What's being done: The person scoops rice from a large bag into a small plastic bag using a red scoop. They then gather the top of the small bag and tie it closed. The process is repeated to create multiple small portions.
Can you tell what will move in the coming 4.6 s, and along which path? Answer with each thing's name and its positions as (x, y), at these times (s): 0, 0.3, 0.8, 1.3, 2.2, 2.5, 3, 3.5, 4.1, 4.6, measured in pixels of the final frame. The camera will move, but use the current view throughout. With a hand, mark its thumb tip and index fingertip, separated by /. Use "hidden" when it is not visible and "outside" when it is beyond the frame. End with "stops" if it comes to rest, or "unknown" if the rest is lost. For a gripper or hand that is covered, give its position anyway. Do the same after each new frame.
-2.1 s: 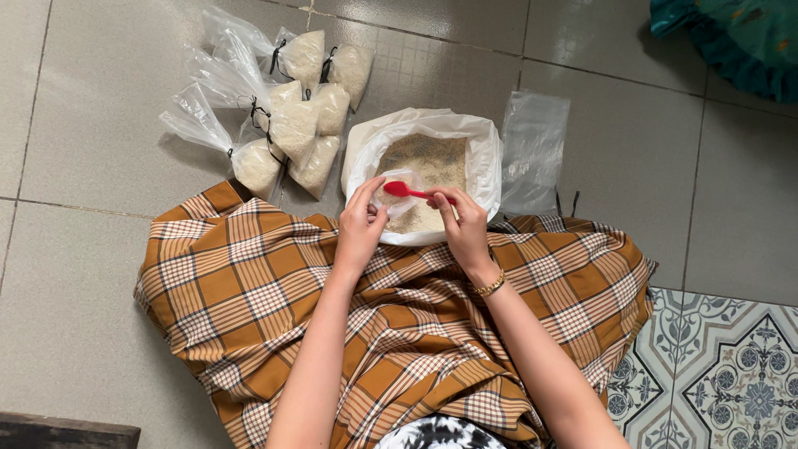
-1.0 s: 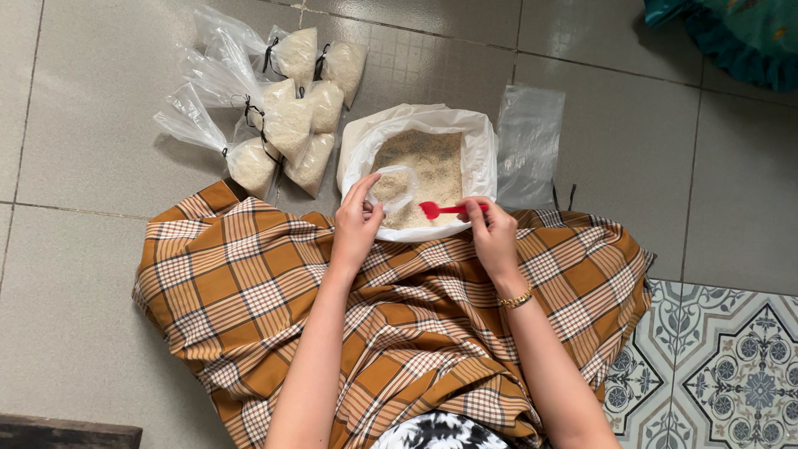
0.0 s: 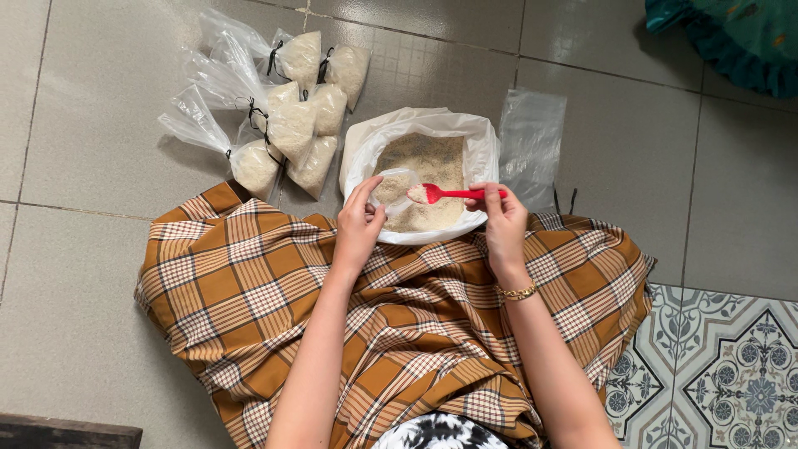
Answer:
red plastic spoon: (454, 193) (425, 188) (423, 189) (469, 188) (480, 206) (483, 202) (447, 189) (424, 187) (468, 191) (488, 190)
right hand: (492, 184)/(473, 189) (455, 182)/(440, 183) (438, 192)/(432, 186) (509, 180)/(489, 185) (509, 190)/(493, 198) (519, 187)/(500, 195) (482, 178)/(464, 182) (436, 193)/(433, 185) (506, 180)/(486, 186) (507, 186)/(498, 185)

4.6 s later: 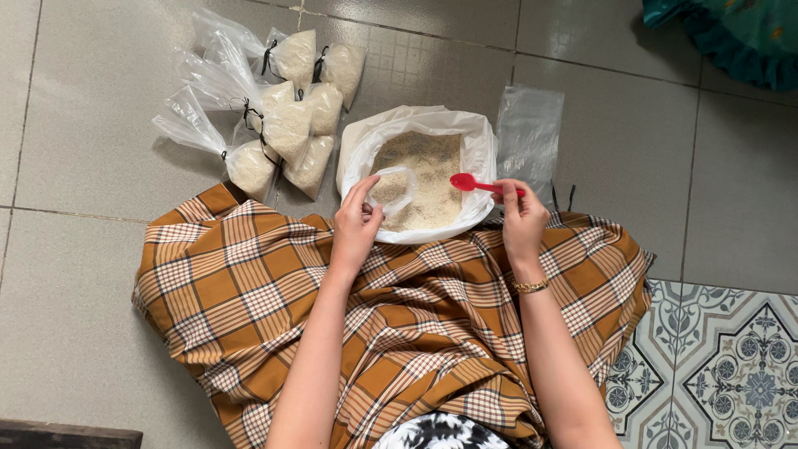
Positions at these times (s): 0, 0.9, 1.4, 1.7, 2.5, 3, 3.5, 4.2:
red plastic spoon: (486, 187) (477, 191) (443, 182) (427, 180) (412, 188) (413, 188) (412, 190) (463, 184)
right hand: (505, 183)/(497, 182) (516, 184)/(498, 187) (476, 174)/(460, 176) (445, 187)/(440, 181) (425, 203)/(423, 194) (424, 202)/(422, 192) (426, 205)/(425, 195) (490, 184)/(476, 184)

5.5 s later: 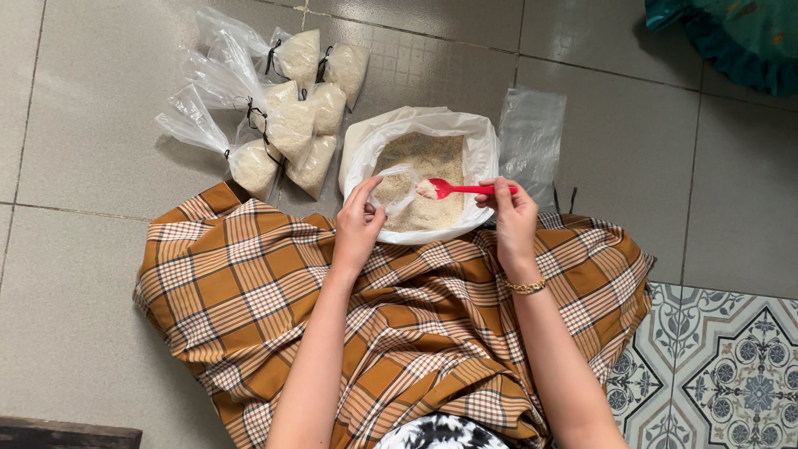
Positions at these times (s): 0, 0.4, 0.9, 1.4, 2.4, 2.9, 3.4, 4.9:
red plastic spoon: (466, 190) (425, 185) (426, 187) (477, 185) (464, 189) (461, 184) (427, 181) (416, 184)
right hand: (502, 179)/(484, 184) (447, 178)/(436, 180) (444, 190)/(438, 185) (507, 178)/(493, 181) (495, 180)/(480, 183) (497, 175)/(480, 179) (442, 189)/(437, 181) (441, 175)/(428, 179)

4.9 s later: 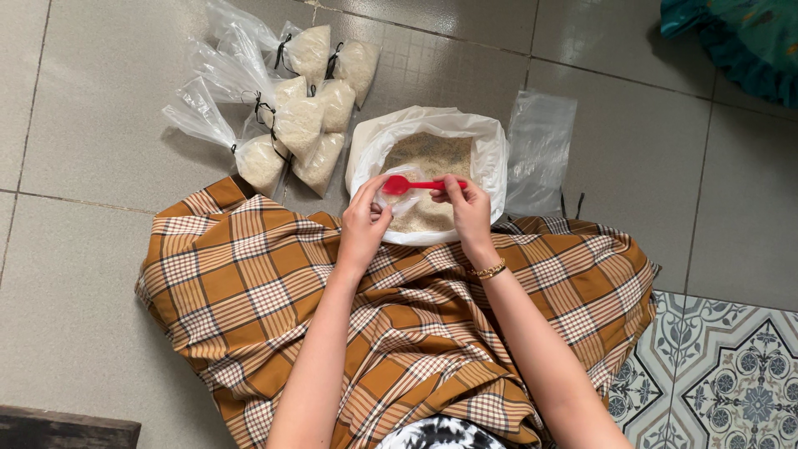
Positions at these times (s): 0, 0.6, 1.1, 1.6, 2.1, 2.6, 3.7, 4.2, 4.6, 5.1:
red plastic spoon: (424, 185) (464, 183) (479, 191) (474, 200) (467, 191) (430, 191) (427, 187) (471, 184) (470, 183) (467, 196)
right hand: (450, 176)/(436, 180) (497, 176)/(481, 178) (501, 189)/(492, 187) (507, 192)/(491, 196) (504, 183)/(486, 187) (452, 183)/(440, 184) (455, 179)/(442, 181) (506, 178)/(490, 180) (494, 182)/(484, 179) (495, 188)/(481, 191)

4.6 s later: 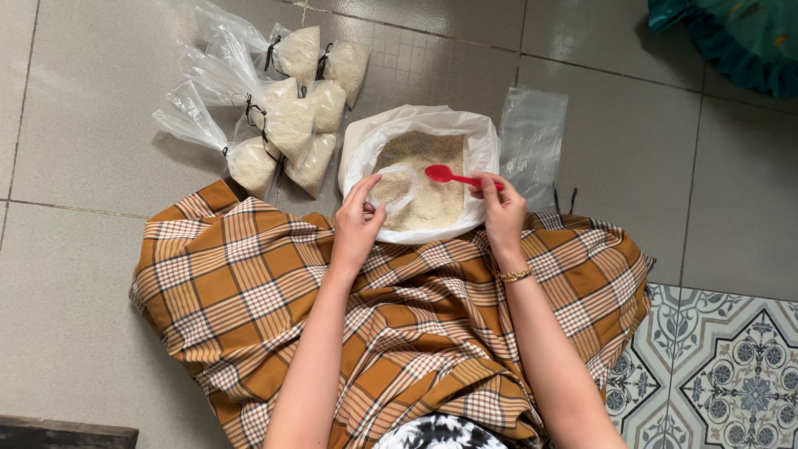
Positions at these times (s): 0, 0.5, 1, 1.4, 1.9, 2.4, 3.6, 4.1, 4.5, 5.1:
red plastic spoon: (463, 180) (460, 193) (474, 190) (442, 186) (419, 185) (419, 186) (430, 187) (470, 189) (460, 201) (472, 195)
right hand: (486, 178)/(476, 175) (487, 184)/(474, 187) (510, 180)/(494, 184) (473, 176)/(458, 180) (433, 190)/(429, 182) (448, 178)/(433, 182) (458, 181)/(446, 182) (496, 184)/(486, 183) (479, 193)/(472, 194) (509, 185)/(492, 190)

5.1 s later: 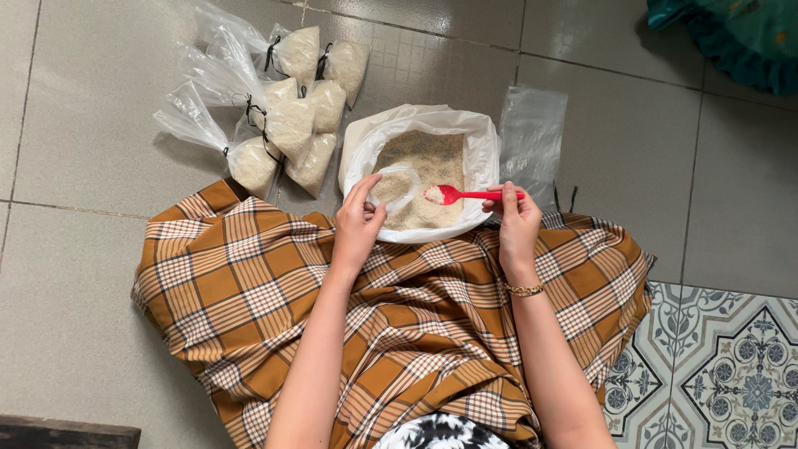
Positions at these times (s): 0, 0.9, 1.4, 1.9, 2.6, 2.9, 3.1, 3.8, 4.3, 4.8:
red plastic spoon: (473, 195) (429, 184) (453, 184) (482, 199) (477, 204) (473, 193) (456, 187) (416, 186) (472, 180) (467, 190)
right hand: (510, 184)/(493, 190) (446, 184)/(441, 179) (480, 185)/(468, 182) (498, 195)/(493, 194) (513, 195)/(497, 200) (511, 185)/(494, 189) (491, 178)/(475, 181) (431, 194)/(427, 186) (506, 177)/(489, 177) (487, 185)/(478, 184)

